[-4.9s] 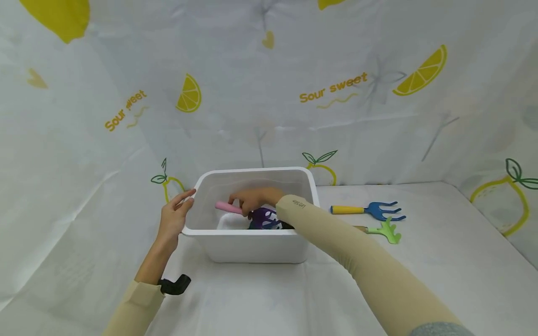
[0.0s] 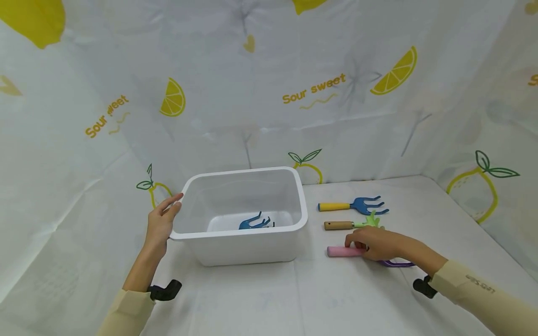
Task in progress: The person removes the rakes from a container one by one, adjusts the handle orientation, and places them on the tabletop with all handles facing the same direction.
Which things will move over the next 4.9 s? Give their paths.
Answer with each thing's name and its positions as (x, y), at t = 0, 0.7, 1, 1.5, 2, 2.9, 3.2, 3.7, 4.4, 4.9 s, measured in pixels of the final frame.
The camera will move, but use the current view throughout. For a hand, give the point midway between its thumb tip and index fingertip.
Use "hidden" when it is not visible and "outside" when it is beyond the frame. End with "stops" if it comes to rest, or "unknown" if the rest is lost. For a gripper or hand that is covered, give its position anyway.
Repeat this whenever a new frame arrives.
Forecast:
purple rake with pink handle: (372, 254) (371, 253) (368, 252) (366, 251) (363, 244) stops
right hand: (359, 255) (357, 254) (353, 253) (349, 255) (345, 236) (299, 194) (273, 185) (244, 182) (234, 203) (234, 210)

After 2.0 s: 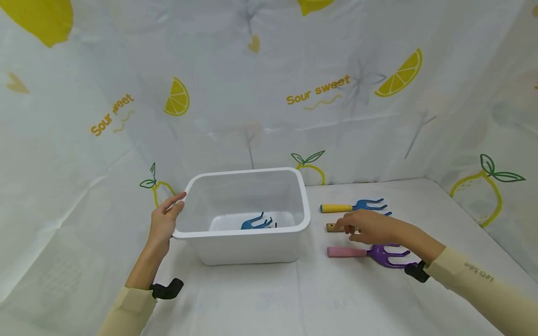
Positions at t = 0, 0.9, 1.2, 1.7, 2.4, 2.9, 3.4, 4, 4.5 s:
right hand: (348, 238) (302, 195) (276, 186) (247, 182) (237, 203) (236, 209) (236, 216) (239, 231) (240, 237)

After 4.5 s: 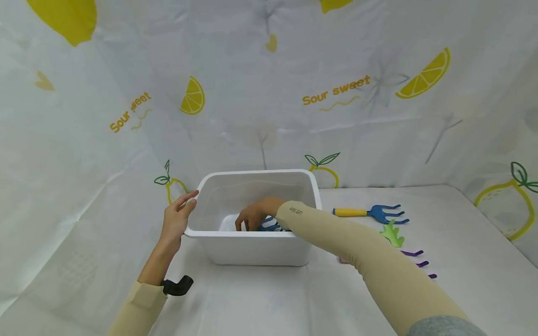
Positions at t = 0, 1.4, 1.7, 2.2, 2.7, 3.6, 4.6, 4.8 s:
blue rake with wooden handle: hidden hidden (263, 227) (259, 226) (254, 217) (251, 208) stops
right hand: (251, 238) (262, 241) (260, 236) (252, 233) (245, 221) (241, 213) stops

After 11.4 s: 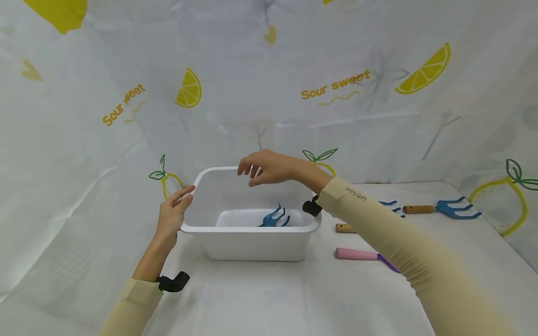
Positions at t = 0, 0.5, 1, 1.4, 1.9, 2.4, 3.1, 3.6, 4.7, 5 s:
blue rake with yellow handle: (265, 224) (265, 224) (265, 224) (265, 224) (265, 224) (265, 224) (264, 224) (261, 222) (255, 210) (255, 208)
right hand: (250, 181) (239, 196) (242, 206) (242, 211) (244, 221) (251, 230) (260, 230) (254, 229) (244, 215) (244, 213)

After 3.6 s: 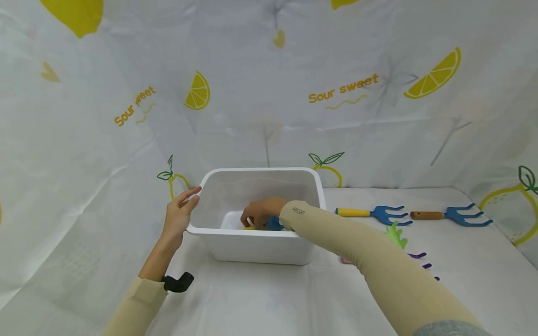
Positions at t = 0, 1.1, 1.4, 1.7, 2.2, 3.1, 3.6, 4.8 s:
blue rake with yellow handle: (266, 224) (260, 211) (260, 210) (261, 210) (262, 205) (259, 194) (270, 184) (354, 175)
right hand: (260, 231) (250, 216) (249, 215) (250, 215) (250, 210) (247, 199) (257, 188) (331, 182)

